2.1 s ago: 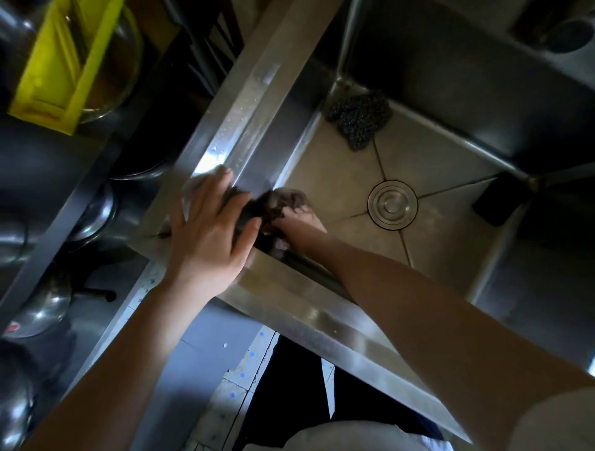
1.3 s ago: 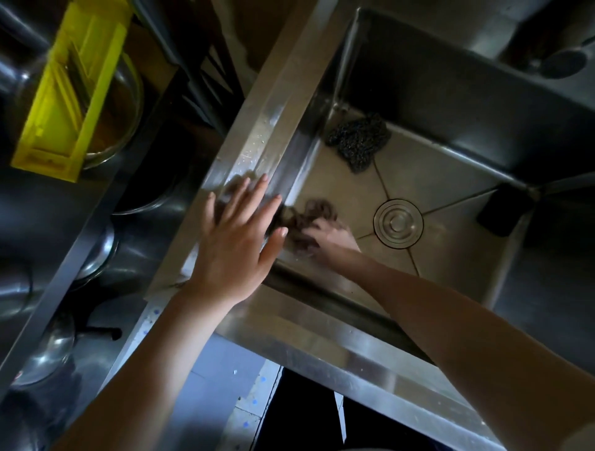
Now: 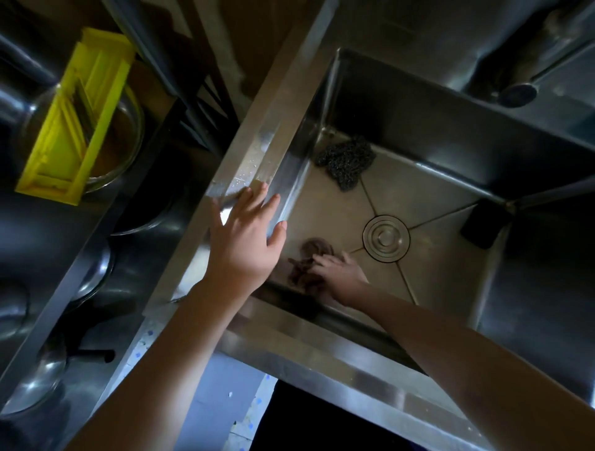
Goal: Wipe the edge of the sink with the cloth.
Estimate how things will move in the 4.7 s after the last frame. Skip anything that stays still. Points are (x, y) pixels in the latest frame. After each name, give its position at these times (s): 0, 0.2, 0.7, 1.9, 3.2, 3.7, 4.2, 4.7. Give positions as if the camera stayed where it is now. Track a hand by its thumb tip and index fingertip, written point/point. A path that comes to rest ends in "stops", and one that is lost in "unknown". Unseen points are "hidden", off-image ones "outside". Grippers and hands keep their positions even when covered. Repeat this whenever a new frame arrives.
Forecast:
brown cloth: (311, 263) (342, 222) (323, 280) (460, 296) (417, 204) (363, 221) (364, 197) (324, 226)
left hand: (281, 221)/(275, 197) (290, 238)/(289, 207) (319, 301)/(320, 276) (394, 348)/(383, 329) (377, 281)/(364, 269) (324, 231)/(313, 212) (290, 207)/(278, 187) (279, 199)/(276, 183)
right hand: (324, 280)/(309, 265) (347, 235)/(340, 226) (344, 308)/(324, 292) (461, 305)/(456, 300) (412, 214)/(413, 205) (375, 238)/(363, 232) (367, 216)/(363, 211) (337, 243)/(319, 228)

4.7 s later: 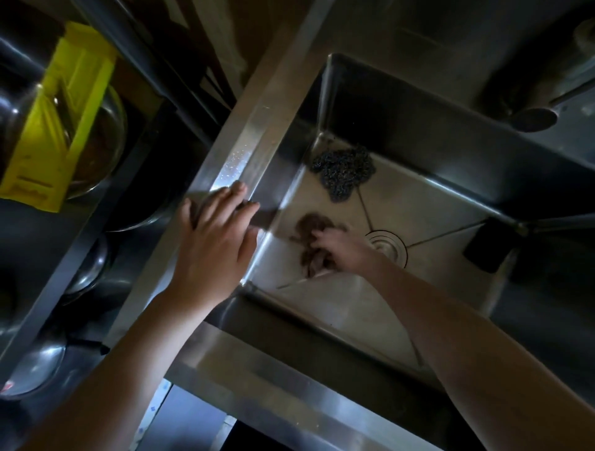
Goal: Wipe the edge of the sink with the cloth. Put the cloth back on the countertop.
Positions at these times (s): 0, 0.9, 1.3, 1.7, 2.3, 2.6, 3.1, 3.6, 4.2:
brown cloth: (315, 240) (297, 303) (286, 310) (251, 276) (254, 257) (279, 259) (287, 246) (30, 140) hidden
left hand: (252, 227)/(253, 205) (221, 264)/(228, 243) (198, 280)/(207, 255) (181, 275)/(192, 250) (149, 273)/(168, 245) (130, 285)/(141, 250) outside outside unknown
right hand: (328, 259)/(310, 241) (301, 324)/(297, 315) (285, 322)/(283, 315) (243, 270)/(247, 258) (249, 251)/(262, 232) (275, 255)/(281, 230) (272, 237)/(265, 213) outside unknown

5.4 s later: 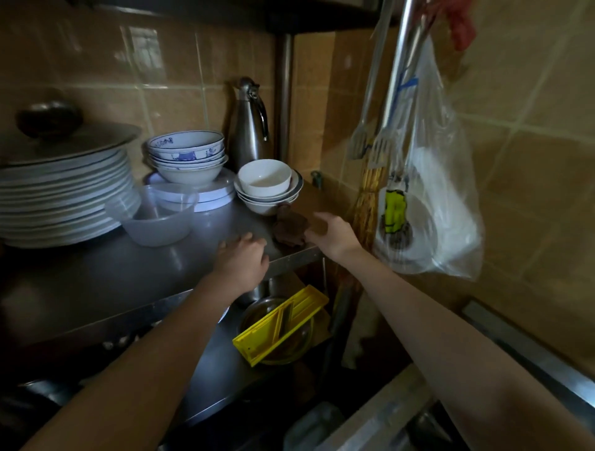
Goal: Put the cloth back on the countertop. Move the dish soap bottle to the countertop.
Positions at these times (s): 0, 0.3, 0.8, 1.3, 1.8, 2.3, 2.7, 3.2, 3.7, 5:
left hand: (266, 253)/(264, 243) (297, 277)/(296, 261) (387, 319)/(387, 297) (552, 384)/(545, 353) outside outside outside outside outside outside
right hand: (305, 230)/(314, 212) (355, 266)/(359, 242) (518, 362)/(510, 346) outside outside unknown

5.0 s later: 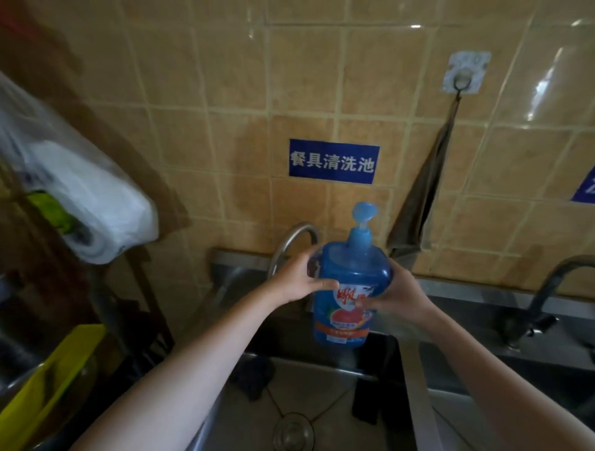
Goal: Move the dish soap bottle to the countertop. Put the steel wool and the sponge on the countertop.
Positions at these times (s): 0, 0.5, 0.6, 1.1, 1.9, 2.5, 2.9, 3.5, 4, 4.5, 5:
blue dish soap bottle: (349, 286) (246, 245) (218, 239) outside outside outside stops
left hand: (339, 283)/(336, 249) (219, 231)/(219, 196) (193, 221)/(187, 188) outside outside outside outside (100, 322)/(101, 308) (205, 347)/(207, 337) (239, 376)/(242, 363) (257, 387)/(255, 359)
right hand: (357, 307)/(364, 263) (262, 255)/(265, 216) (232, 248)/(236, 208) outside/(10, 208) outside outside outside (183, 303)/(175, 283) (267, 341)/(264, 322) (293, 388)/(294, 369) (304, 402)/(304, 390)

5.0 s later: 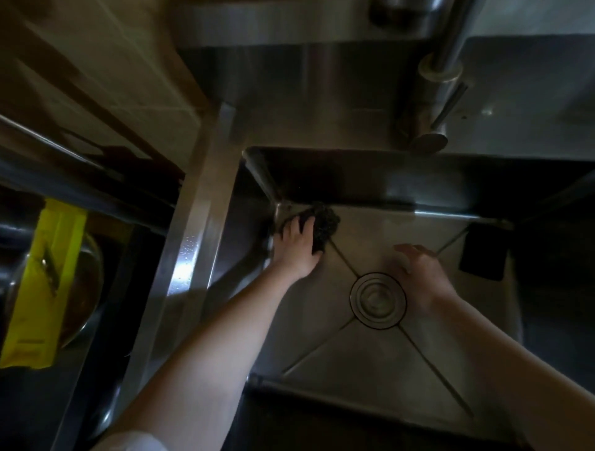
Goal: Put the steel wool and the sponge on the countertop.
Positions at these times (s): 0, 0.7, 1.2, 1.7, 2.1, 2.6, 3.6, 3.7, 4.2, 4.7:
steel wool scrubber: (316, 224) (343, 237) (386, 238) (392, 242) (363, 232) (240, 227) hidden hidden hidden outside
black rectangular sponge: (484, 251) (484, 251) (478, 245) (457, 244) (428, 240) (362, 207) outside hidden hidden outside
left hand: (321, 249)/(310, 214) (338, 254)/(336, 221) (386, 253)/(385, 219) (392, 257)/(390, 223) (365, 254)/(356, 216) (233, 266)/(210, 220) unknown
right hand: (396, 267)/(392, 250) (422, 280)/(413, 259) (469, 264)/(492, 240) (455, 268)/(478, 233) (430, 270)/(439, 229) (369, 258)/(367, 197) unknown

